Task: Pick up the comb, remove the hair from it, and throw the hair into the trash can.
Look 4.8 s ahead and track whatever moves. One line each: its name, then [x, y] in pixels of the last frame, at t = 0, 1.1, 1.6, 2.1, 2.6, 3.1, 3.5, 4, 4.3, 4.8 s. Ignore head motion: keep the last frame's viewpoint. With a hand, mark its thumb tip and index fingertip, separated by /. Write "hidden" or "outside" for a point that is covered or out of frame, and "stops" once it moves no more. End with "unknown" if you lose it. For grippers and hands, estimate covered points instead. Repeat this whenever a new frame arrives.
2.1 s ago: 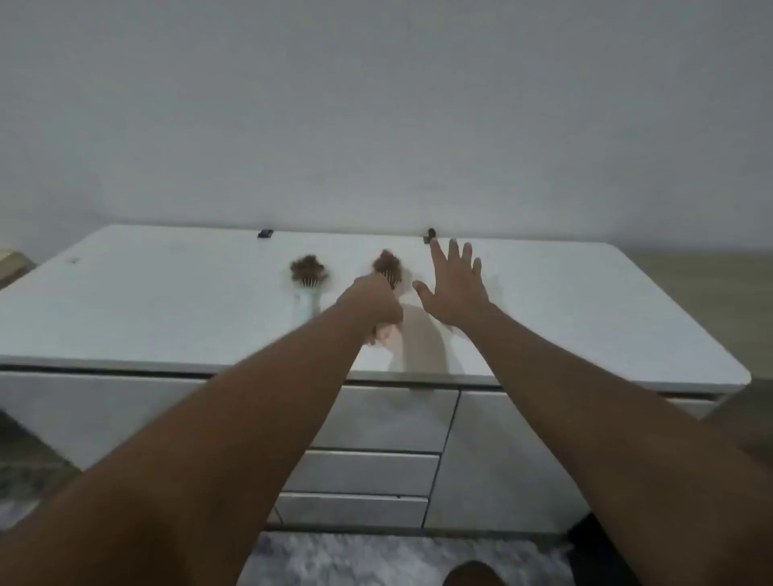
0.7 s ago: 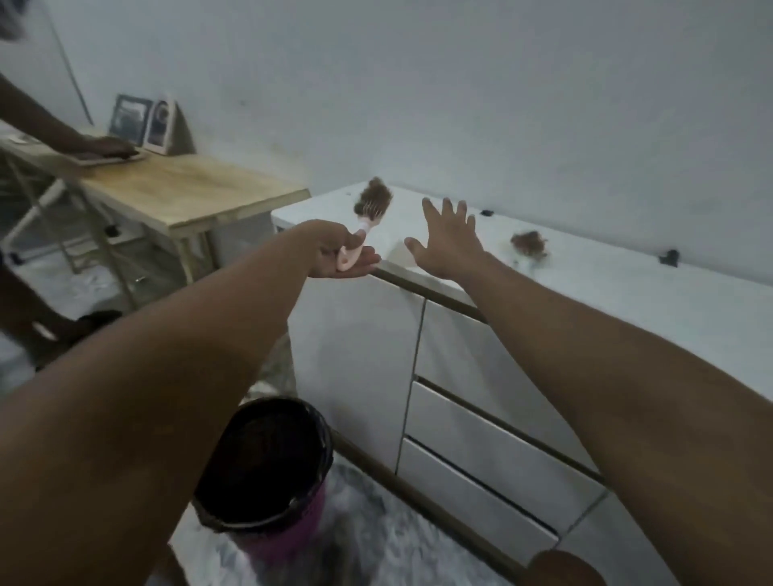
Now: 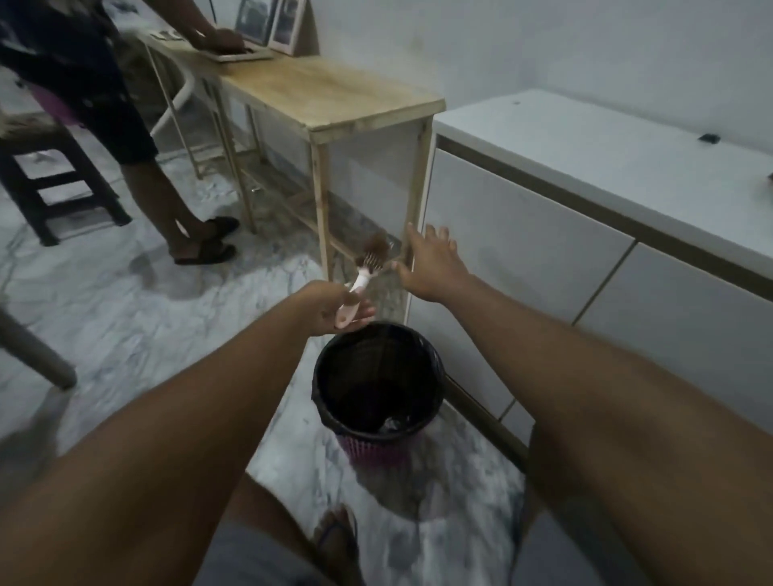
pink hairbrush: [362, 279] [375, 353] [350, 363] [365, 367] [362, 362] [372, 363] [375, 367] [357, 369] [370, 369] [379, 366]
left hand: [360, 302]/[365, 304] [374, 372]/[379, 366] [350, 376]/[362, 381] [362, 386]/[368, 384] [359, 380]/[367, 381] [369, 382]/[375, 379] [373, 384]/[376, 379] [356, 385]/[361, 387] [368, 387]/[371, 385] [376, 386]/[382, 385]
right hand: [395, 261]/[412, 225] [385, 348]/[387, 345] [405, 330]/[403, 334] [385, 345]/[396, 334] [398, 326]/[397, 324] [406, 361]/[407, 347] [392, 345]/[393, 342] [423, 331]/[420, 332] [392, 351]/[402, 331] [396, 339]/[395, 340]

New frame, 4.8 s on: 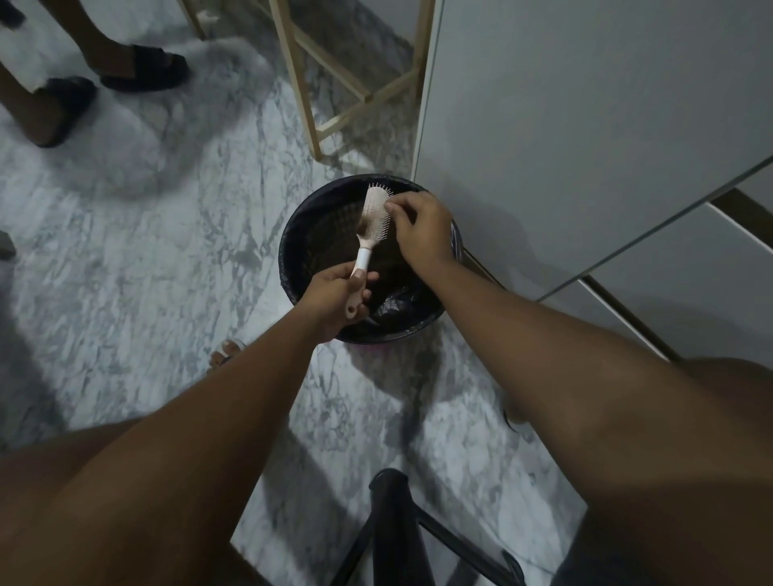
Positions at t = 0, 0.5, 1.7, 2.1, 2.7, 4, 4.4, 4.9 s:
right hand: [393, 205]/[391, 207] [403, 237]/[415, 215] [359, 224]/[374, 217] [372, 211]/[384, 221] [413, 225]/[418, 220] [382, 196]/[379, 221] [419, 172]/[413, 198] [374, 201]/[384, 195]

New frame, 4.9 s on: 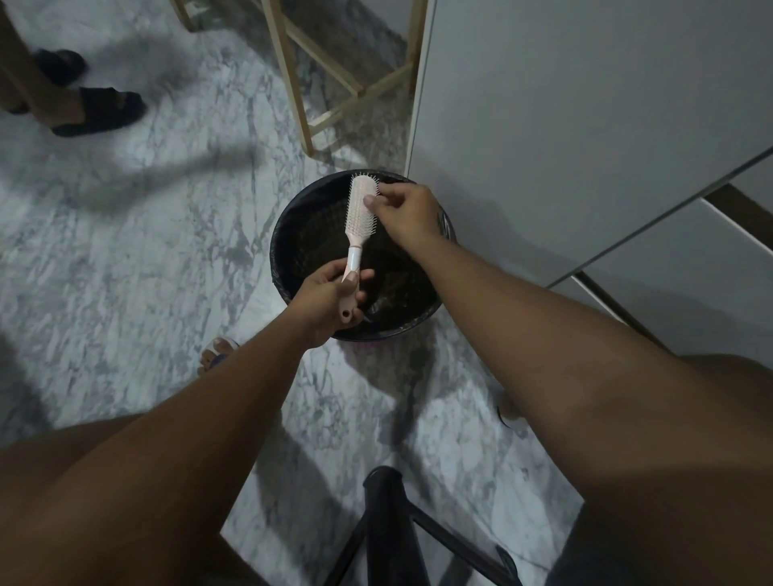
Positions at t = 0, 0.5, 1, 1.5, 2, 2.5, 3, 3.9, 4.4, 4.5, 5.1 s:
pink hairbrush: [356, 243] [349, 245] [360, 250] [353, 241] [350, 243] [365, 245] [344, 241] [355, 244] [332, 224] [329, 224] [342, 241]
left hand: [358, 277]/[362, 266] [351, 279]/[358, 268] [357, 284]/[364, 273] [355, 273]/[363, 262] [351, 276]/[359, 266] [360, 279]/[371, 270] [345, 271]/[357, 264] [350, 279]/[362, 267] [334, 260]/[346, 250] [330, 259]/[343, 249] [342, 274]/[352, 265]
right hand: [367, 197]/[377, 190] [399, 200]/[392, 205] [378, 182]/[381, 190] [357, 228]/[372, 221] [403, 199]/[394, 198] [377, 173]/[382, 186] [354, 232]/[363, 219] [362, 167]/[367, 179] [389, 228]/[400, 251] [397, 247]/[410, 257] [384, 171]/[380, 180]

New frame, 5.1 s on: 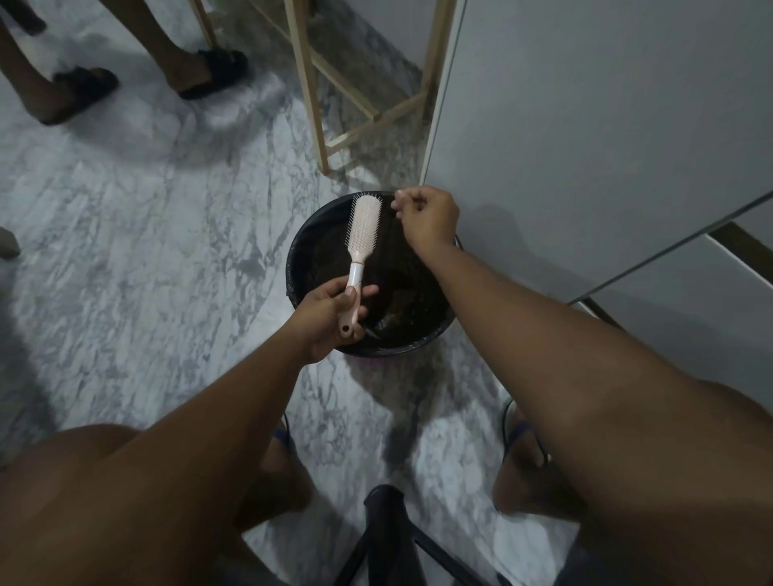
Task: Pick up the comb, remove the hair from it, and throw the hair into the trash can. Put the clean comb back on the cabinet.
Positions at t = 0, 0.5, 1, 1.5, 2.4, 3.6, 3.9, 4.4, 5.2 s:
left hand: [356, 291]/[366, 283] [362, 295]/[372, 286] [360, 299]/[369, 288] [348, 291]/[358, 285] [355, 298]/[376, 303] unknown
right hand: [401, 195]/[396, 203] [377, 226]/[379, 227] [381, 201]/[383, 203] [412, 240]/[403, 241] [395, 272]/[410, 240] unknown

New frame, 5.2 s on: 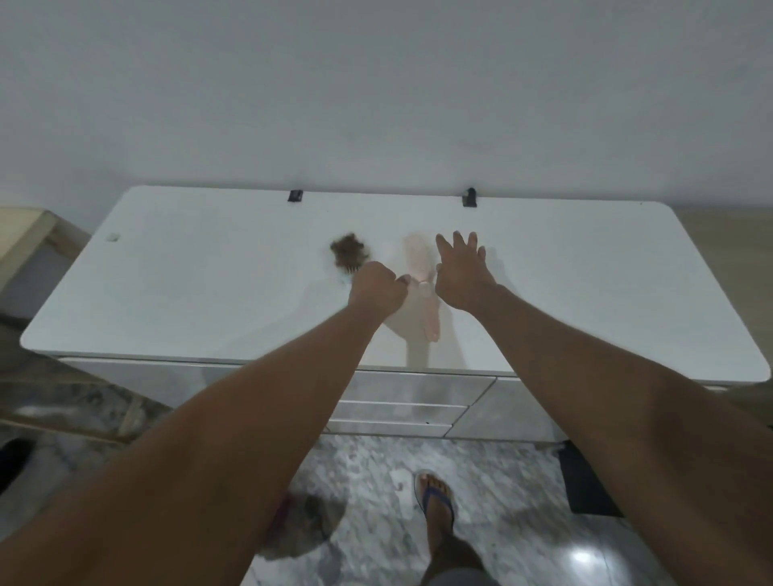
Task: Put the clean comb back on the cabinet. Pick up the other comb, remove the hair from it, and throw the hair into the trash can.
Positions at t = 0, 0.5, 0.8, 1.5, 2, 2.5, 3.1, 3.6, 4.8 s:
mint green hairbrush: [351, 271] [356, 278] [348, 274] [85, 352] [85, 509] [196, 536] [209, 528] [204, 524] [192, 528]
left hand: [406, 272]/[395, 292] [363, 302]/[352, 297] [355, 298]/[349, 295] [92, 368]/[90, 371] [93, 524]/[90, 526] [204, 547]/[204, 545] [215, 543]/[212, 540] [211, 538]/[207, 537] [198, 548]/[199, 539]
right hand: [444, 271]/[443, 238] [400, 272]/[395, 244] [392, 266]/[391, 237] [147, 329]/[128, 292] [118, 487]/[90, 461] [197, 522]/[191, 499] [208, 512]/[205, 507] [191, 516]/[197, 508] [186, 496]/[185, 493]

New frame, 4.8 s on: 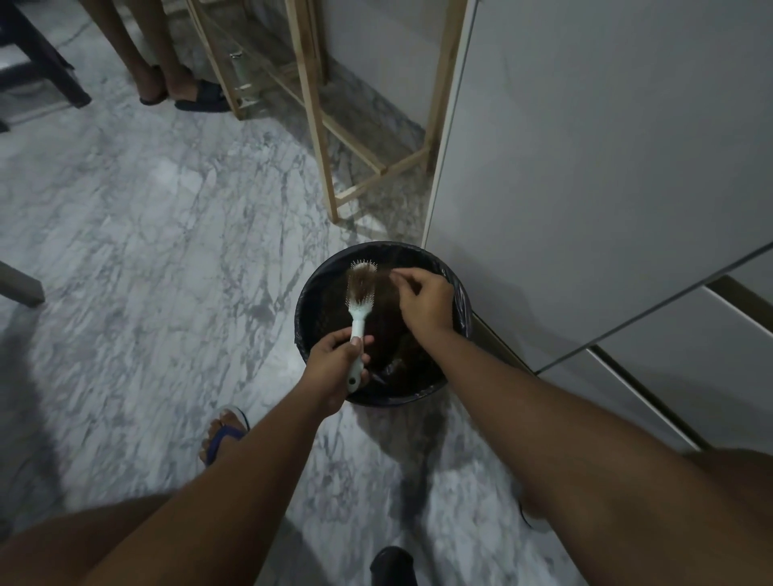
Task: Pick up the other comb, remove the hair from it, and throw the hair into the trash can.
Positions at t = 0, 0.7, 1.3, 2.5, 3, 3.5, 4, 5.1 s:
right hand: [396, 275]/[394, 272] [382, 289]/[404, 260] [414, 251]/[409, 259] [421, 249]/[422, 245] [374, 286]/[392, 257] [418, 246]/[417, 243] [372, 287]/[393, 259] [388, 305]/[398, 259]

